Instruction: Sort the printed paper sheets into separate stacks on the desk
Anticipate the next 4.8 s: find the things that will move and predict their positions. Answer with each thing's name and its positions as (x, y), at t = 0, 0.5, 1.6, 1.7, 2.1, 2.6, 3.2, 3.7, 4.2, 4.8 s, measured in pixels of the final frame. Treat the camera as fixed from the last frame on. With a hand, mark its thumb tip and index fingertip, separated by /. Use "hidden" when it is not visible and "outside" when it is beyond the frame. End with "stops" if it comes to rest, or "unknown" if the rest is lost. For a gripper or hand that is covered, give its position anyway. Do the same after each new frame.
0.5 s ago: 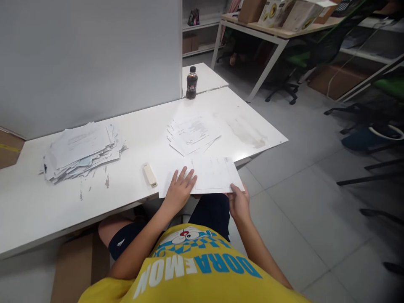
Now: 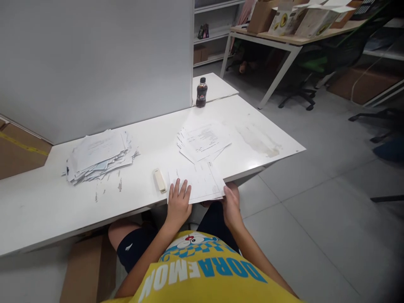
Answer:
paper sheets with a printed frame: (196, 182) (193, 179) (204, 173) (210, 175) (195, 186) (186, 204) (192, 198) (193, 202) (195, 202) (178, 212)
left hand: (187, 200)/(193, 186) (182, 204)/(189, 188) (181, 187)/(180, 180) (183, 187)/(181, 179) (171, 202)/(170, 198) (161, 209)/(162, 217) (166, 204)/(166, 217) (170, 207)/(169, 217) (167, 206)/(166, 215) (150, 220)/(157, 215)

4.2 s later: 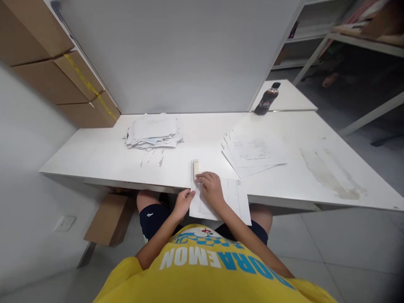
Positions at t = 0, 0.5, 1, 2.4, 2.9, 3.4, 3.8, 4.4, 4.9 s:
paper sheets with a printed frame: (224, 199) (207, 200) (250, 155) stops
paper sheets with a few text lines: hidden hidden hidden (187, 166) (238, 190) (248, 185) (237, 187) (231, 194) (211, 203)
left hand: (197, 190)/(192, 198) (182, 194)/(186, 193) (167, 172)/(176, 176) (187, 185)/(196, 174) (204, 196)/(209, 180) (210, 209)/(211, 182) (211, 185)/(213, 184) (207, 191)/(213, 188) (193, 206)/(196, 205)
right hand: (205, 185)/(194, 183) (193, 203)/(189, 185) (266, 180)/(269, 164) (252, 185)/(239, 185) (249, 206)/(251, 197) (274, 191)/(276, 189) (263, 192)/(264, 192) (259, 196)/(263, 196) (236, 210)/(235, 205)

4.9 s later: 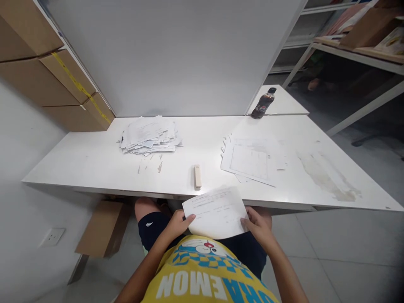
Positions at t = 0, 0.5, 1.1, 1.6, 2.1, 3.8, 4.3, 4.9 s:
cream stapler: (198, 176) (198, 176) (200, 172) (205, 168) stops
paper sheets with a few text lines: (216, 212) (229, 204) (229, 201) (255, 160) (258, 149) (261, 150) stops
printed invoice sheet: hidden hidden hidden hidden hidden (200, 163) (219, 185) (217, 182)
paper sheet with a small printed table: hidden hidden hidden hidden hidden (180, 150) (182, 158) (168, 181)
fanned stack of printed papers: (250, 158) (250, 158) (250, 158) (250, 158) (255, 151) (259, 151) stops
left hand: (196, 216)/(199, 214) (186, 195)/(185, 190) (202, 196)/(202, 180) (227, 194)/(226, 173) (231, 163)/(230, 149) (194, 178)/(194, 178) (196, 184)/(199, 179) (158, 201)/(158, 200)
right hand: (241, 218)/(240, 213) (255, 217)/(253, 210) (256, 215)/(252, 204) (269, 174)/(281, 167) (272, 169)/(277, 162) (249, 172)/(236, 172) (236, 180)/(235, 176) (235, 182)/(235, 179)

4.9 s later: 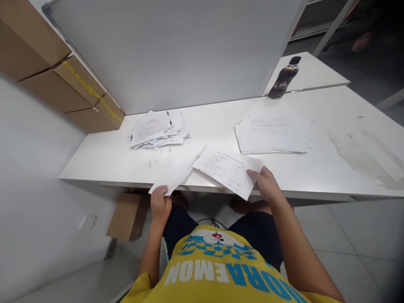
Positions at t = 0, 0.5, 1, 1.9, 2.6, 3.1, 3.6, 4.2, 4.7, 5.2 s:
printed invoice sheet: (227, 171) (194, 181) (218, 179) (218, 178) (219, 177) hidden hidden hidden hidden hidden
paper sheet with a small printed table: (177, 173) (170, 204) (172, 181) (166, 175) (156, 192) (220, 178) (228, 162) (229, 185) (232, 184) (240, 180)
left hand: (168, 192)/(168, 190) (148, 193)/(151, 189) (159, 174)/(168, 172) (146, 176)/(145, 172) (136, 192)/(131, 187) (196, 166)/(191, 174) (202, 170)/(189, 161) (193, 165)/(195, 160) (210, 150)/(212, 151) (209, 151)/(211, 154)
right hand: (247, 170)/(247, 167) (213, 174)/(208, 169) (240, 174)/(236, 171) (241, 173)/(236, 167) (241, 173)/(237, 166) (246, 167)/(238, 164) (256, 165)/(253, 159) (256, 186)/(252, 186) (257, 191)/(251, 187) (267, 186)/(265, 187)

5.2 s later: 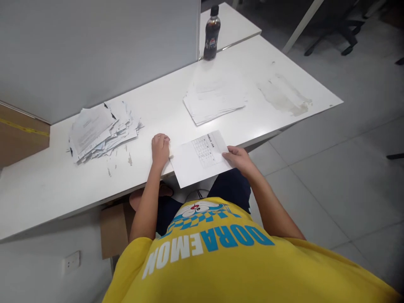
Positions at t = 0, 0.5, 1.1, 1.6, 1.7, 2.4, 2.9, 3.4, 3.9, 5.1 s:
paper sheet with a small printed table: (199, 158) (215, 97) (211, 104) stops
blank sheets with black corner marks: hidden hidden hidden (133, 140) (140, 145) (173, 173) (176, 165) (172, 161) (179, 156) (206, 143)
text document sheets with black edge marks: (92, 129) (92, 129) (87, 140) (111, 152) (117, 158) (153, 185) (155, 178) (121, 187) (110, 189) (113, 187)
left hand: (166, 139)/(169, 142) (164, 142)/(168, 141) (127, 137)/(121, 129) (132, 157)/(135, 154) (138, 164)/(140, 160) (153, 200)/(151, 189) (137, 197)/(128, 186) (116, 206)/(95, 200) (121, 201)/(118, 185) (175, 164)/(174, 161)
right hand: (222, 153)/(222, 154) (239, 97)/(238, 92) (239, 111)/(245, 101) (228, 136)/(222, 128) (209, 152)/(202, 149) (172, 184)/(173, 180) (183, 171)/(183, 168) (192, 162)/(191, 159) (200, 157)/(199, 154) (228, 143)/(229, 143)

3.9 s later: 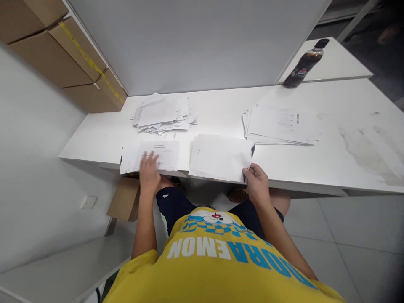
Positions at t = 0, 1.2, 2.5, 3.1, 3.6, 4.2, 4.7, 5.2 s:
blank sheets with black corner marks: (221, 158) (259, 156) (236, 178) (240, 176) (241, 173) (249, 170) (249, 173) (234, 170)
left hand: (155, 170)/(159, 156) (222, 161)/(221, 158) (210, 183)/(203, 172) (210, 180)/(210, 173) (216, 178)/(215, 171) (216, 176)/(220, 171) (217, 177)/(220, 171) (212, 176)/(212, 165)
right hand: (243, 168)/(242, 165) (287, 166)/(286, 167) (267, 182)/(269, 172) (273, 181)/(277, 171) (276, 177)/(270, 173) (218, 159)/(207, 155) (220, 162)/(208, 156) (257, 172)/(236, 167)

